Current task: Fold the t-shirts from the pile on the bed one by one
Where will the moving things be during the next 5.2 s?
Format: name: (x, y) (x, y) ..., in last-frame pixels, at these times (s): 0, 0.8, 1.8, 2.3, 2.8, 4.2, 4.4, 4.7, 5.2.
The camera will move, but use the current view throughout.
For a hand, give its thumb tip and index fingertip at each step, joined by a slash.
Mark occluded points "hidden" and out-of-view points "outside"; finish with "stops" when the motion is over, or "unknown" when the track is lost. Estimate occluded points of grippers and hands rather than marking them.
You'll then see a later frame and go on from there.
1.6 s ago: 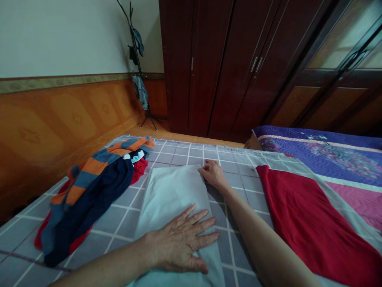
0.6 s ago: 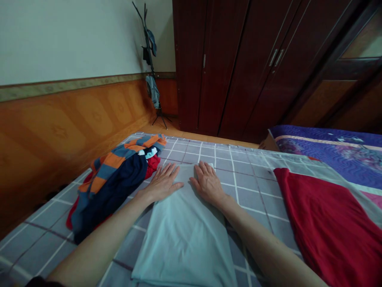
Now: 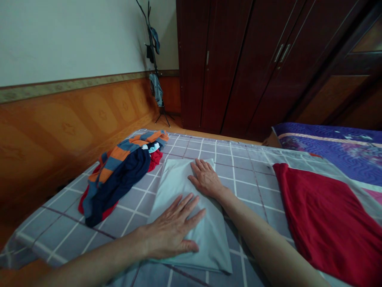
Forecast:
light grey t-shirt: (192, 206) (183, 206) (190, 213) (186, 212) (189, 198) (186, 207) (186, 204) (186, 202) (185, 199)
left hand: (198, 250)/(206, 213) outside/(222, 241) (186, 209)/(184, 185) (168, 180)/(171, 173) (163, 176)/(168, 170) (181, 165)/(184, 158) (190, 163)/(191, 158) (192, 165)/(192, 162) (192, 167)/(191, 166)
right hand: (191, 177)/(192, 164) (182, 185)/(183, 171) (183, 184)/(184, 171) (181, 187)/(182, 174) (144, 286)/(137, 251) unknown

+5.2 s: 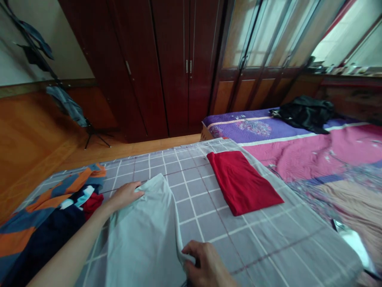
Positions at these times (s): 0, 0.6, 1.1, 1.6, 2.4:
light grey t-shirt: (145, 231) (209, 208) (243, 184) (240, 184) (234, 183)
left hand: (144, 191)/(143, 190) (191, 164)/(189, 163) (227, 150)/(225, 147) (216, 158)/(214, 152) (230, 232)/(237, 209)
right hand: (191, 265)/(182, 259) (255, 232)/(245, 230) (286, 201)/(280, 202) (284, 199)/(280, 200) (234, 163)/(236, 155)

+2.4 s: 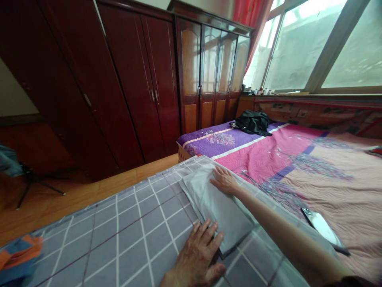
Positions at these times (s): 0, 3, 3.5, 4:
light grey t-shirt: (215, 203) (208, 201) (207, 200) (203, 205)
left hand: (224, 272)/(224, 236) (220, 264)/(222, 240) (219, 266)/(222, 235) (213, 263)/(221, 236)
right hand: (211, 180)/(211, 170) (212, 167)/(213, 167) (211, 164)/(212, 164) (238, 193)/(246, 198)

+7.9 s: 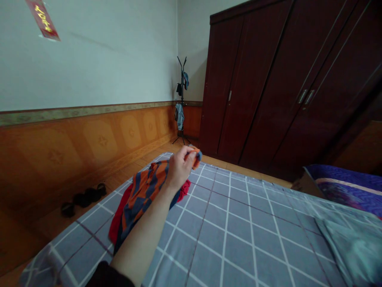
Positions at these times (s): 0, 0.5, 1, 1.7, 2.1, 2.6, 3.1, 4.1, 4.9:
orange and blue striped t-shirt: (145, 191) (209, 218) (207, 217) (195, 230) (196, 202) (202, 196) (249, 230) (247, 208) (293, 157)
left hand: (194, 153)/(196, 154) (216, 183)/(219, 182) (207, 176)/(210, 178) (228, 185)/(234, 185) (263, 234)/(263, 229) (243, 205)/(232, 187) (217, 183)/(229, 180) unknown

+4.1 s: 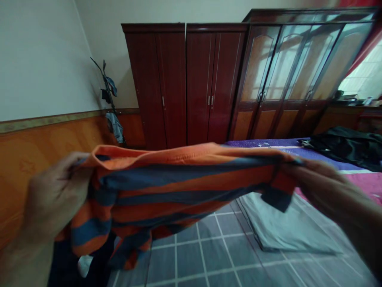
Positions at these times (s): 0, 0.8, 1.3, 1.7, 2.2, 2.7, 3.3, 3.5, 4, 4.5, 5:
orange and blue striped t-shirt: (173, 191) (181, 145) (185, 225) (187, 224) (189, 223) (189, 220) (187, 221) (190, 220) (190, 229) stops
navy t-shirt: (75, 267) (75, 267) (75, 267) (75, 267) (75, 267) (75, 267) (75, 267) (75, 267) (78, 229) (78, 237) (78, 237)
right hand: (282, 164)/(268, 163) (264, 123)/(254, 128) (264, 241)/(256, 247) unknown

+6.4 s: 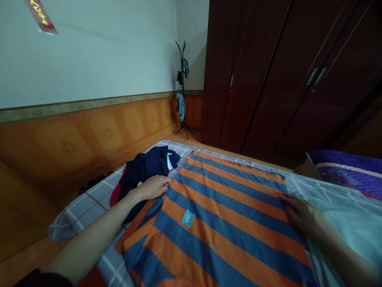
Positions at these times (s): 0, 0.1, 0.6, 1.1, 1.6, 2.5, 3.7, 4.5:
orange and blue striped t-shirt: (221, 219) (221, 221) (218, 221) (220, 222) (227, 232) (215, 215) (213, 215) (213, 220)
left hand: (169, 186)/(172, 189) (164, 195)/(165, 198) (148, 198)/(145, 203) (163, 198)/(168, 198) (221, 244)/(234, 224) (228, 249)/(240, 233) (227, 248)/(239, 232) (230, 259)/(247, 246)
right hand: (287, 207)/(280, 198) (287, 206)/(280, 198) (286, 207)/(279, 198) (287, 207)/(278, 199) (300, 220)/(298, 220) (309, 269)/(308, 269) (320, 255)/(323, 245) outside

